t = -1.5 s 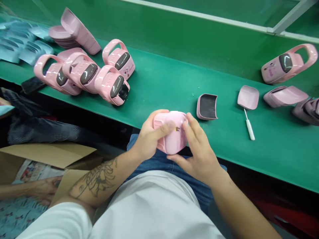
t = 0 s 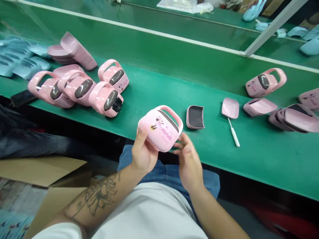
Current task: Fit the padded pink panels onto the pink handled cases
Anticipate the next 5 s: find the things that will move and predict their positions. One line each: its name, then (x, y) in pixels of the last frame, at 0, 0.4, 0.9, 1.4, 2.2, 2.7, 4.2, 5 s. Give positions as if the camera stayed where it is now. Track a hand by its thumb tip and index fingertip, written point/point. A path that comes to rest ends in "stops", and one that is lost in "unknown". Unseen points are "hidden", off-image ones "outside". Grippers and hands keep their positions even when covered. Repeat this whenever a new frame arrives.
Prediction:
pink handled case: (160, 129) (174, 137) (174, 140) (166, 141) (175, 145) (175, 149) (175, 155) (168, 132)
left hand: (146, 122)/(155, 118) (163, 139)/(164, 119) (162, 146)/(165, 123) (167, 158)/(162, 125) (168, 156)/(169, 128) (172, 162)/(174, 135) (166, 131)/(174, 136) (158, 129)/(156, 116)
right hand: (186, 149)/(184, 129) (189, 147)/(187, 123) (187, 154)/(180, 130) (170, 152)/(178, 128) (175, 159)/(182, 141) (173, 162)/(185, 149) (168, 161)/(182, 161) (170, 146)/(188, 125)

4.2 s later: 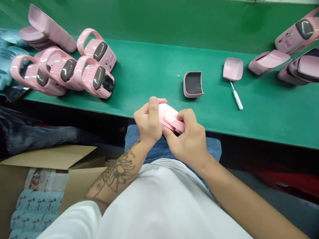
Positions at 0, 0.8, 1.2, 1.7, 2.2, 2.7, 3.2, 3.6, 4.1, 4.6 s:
pink handled case: (169, 119) hidden hidden hidden hidden hidden hidden hidden outside outside
pink handled case: (95, 78) (95, 78) (95, 78) (95, 78) (95, 78) (95, 78) (95, 78) (95, 78) (95, 78) (88, 80)
left hand: (155, 92)/(167, 102) (148, 96)/(147, 86) (156, 106)/(144, 78) (156, 118)/(155, 90) (153, 110)/(148, 88) (154, 108)/(149, 94) (120, 83)/(138, 77) (108, 63)/(149, 69) (150, 45)/(150, 45) (100, 88)/(82, 82)
right hand: (164, 127)/(177, 123) (164, 114)/(183, 90) (162, 108)/(169, 89) (153, 111)/(150, 89) (146, 106)/(143, 89) (134, 97)/(140, 89) (187, 70)/(165, 71) (172, 91)/(168, 71) (189, 12)/(200, 14) (200, 26)/(205, 17)

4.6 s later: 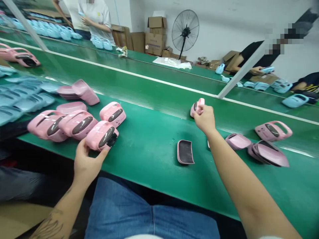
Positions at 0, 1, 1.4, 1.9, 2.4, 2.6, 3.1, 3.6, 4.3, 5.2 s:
pink handled case: (198, 109) (206, 121) stops
pink handled case: (102, 137) (143, 143) (143, 143) (143, 143) (144, 141) (146, 154) (147, 179) (149, 187) (153, 189) (154, 191)
pink panel with black padding: (185, 152) (186, 152) (179, 153) (175, 174) (188, 163) (196, 162) (183, 188) (164, 188) (163, 193) (163, 195)
left hand: (109, 145)/(96, 136) (158, 181)/(160, 171) (171, 162)/(169, 147) (155, 186)/(161, 166) (146, 155)/(141, 132) (146, 161)/(146, 147) (147, 179)/(152, 170) (151, 187)/(151, 175) (158, 193)/(156, 171) (165, 198)/(164, 172)
right hand: (193, 114)/(195, 109) (187, 139)/(186, 142) (191, 143)/(192, 146) (193, 168)/(175, 165) (209, 160)/(180, 150) (219, 168)/(187, 146) (207, 196)/(181, 166) (153, 219)/(169, 169) (153, 226)/(170, 173) (156, 214)/(166, 179)

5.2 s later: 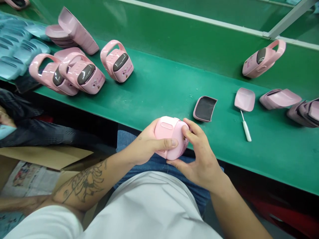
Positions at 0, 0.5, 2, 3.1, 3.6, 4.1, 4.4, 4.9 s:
pink handled case: (168, 137) (171, 137) (170, 136) (181, 134) (183, 133) (177, 126) (178, 122) (164, 116)
pink panel with black padding: (178, 141) (180, 142) (176, 144) (176, 147) (176, 147) (173, 139) (175, 135) (163, 129)
left hand: (181, 142)/(178, 123) (187, 139)/(180, 122) (184, 133)/(173, 118) (178, 144)/(177, 115) (163, 126)/(173, 112) (143, 105)/(165, 109) (141, 103)/(169, 105) (128, 90)/(157, 100)
right hand: (169, 156)/(182, 126) (168, 154)/(184, 127) (164, 160)/(184, 121) (196, 141)/(190, 122) (192, 152)/(192, 123) (216, 136)/(187, 110) (219, 132)/(186, 110) unknown

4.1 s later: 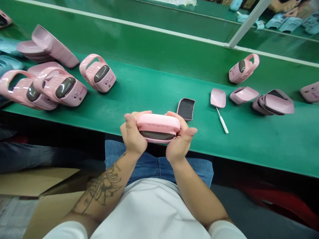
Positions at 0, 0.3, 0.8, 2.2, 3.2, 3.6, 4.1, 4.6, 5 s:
pink handled case: (158, 128) (158, 124) (148, 121) (158, 135) (160, 128) (167, 132) (177, 134) (184, 134) (177, 134)
pink panel with black padding: (157, 141) (157, 137) (148, 133) hidden hidden (169, 141) (176, 145) (178, 143) (173, 142)
left hand: (124, 112)/(148, 114) (121, 111)/(151, 110) (109, 100)/(140, 107) (162, 148)/(165, 126) (165, 142)/(163, 120) (163, 145)/(161, 117) (173, 146)/(173, 121) (179, 149)/(181, 117) (178, 150)/(181, 117)

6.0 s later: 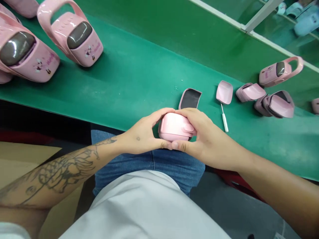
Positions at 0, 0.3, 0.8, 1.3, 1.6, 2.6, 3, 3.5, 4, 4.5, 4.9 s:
pink handled case: (176, 127) (177, 128) (180, 132) (182, 131) (180, 130) (176, 121) (161, 124) (159, 118) (148, 51) (143, 102) (170, 111)
pink panel with black padding: (173, 137) (171, 137) (176, 142) hidden hidden (167, 128) (156, 135) (157, 130) (153, 86) (142, 120) (168, 131)
left hand: (177, 150)/(177, 110) (180, 150)/(181, 111) (186, 152)/(187, 115) (170, 108)/(186, 115) (173, 98)/(189, 117) (152, 90)/(165, 100) (130, 103)/(149, 105) (134, 108)/(151, 107) unknown
right hand: (171, 140)/(170, 115) (171, 138)/(171, 115) (177, 140)/(176, 121) (170, 140)/(175, 116) (172, 139)/(175, 122) (174, 136)/(195, 114) (161, 137)/(177, 114) (180, 118)/(164, 103) (205, 40)/(160, 24) (151, 121)/(167, 86) (180, 129)/(187, 89)

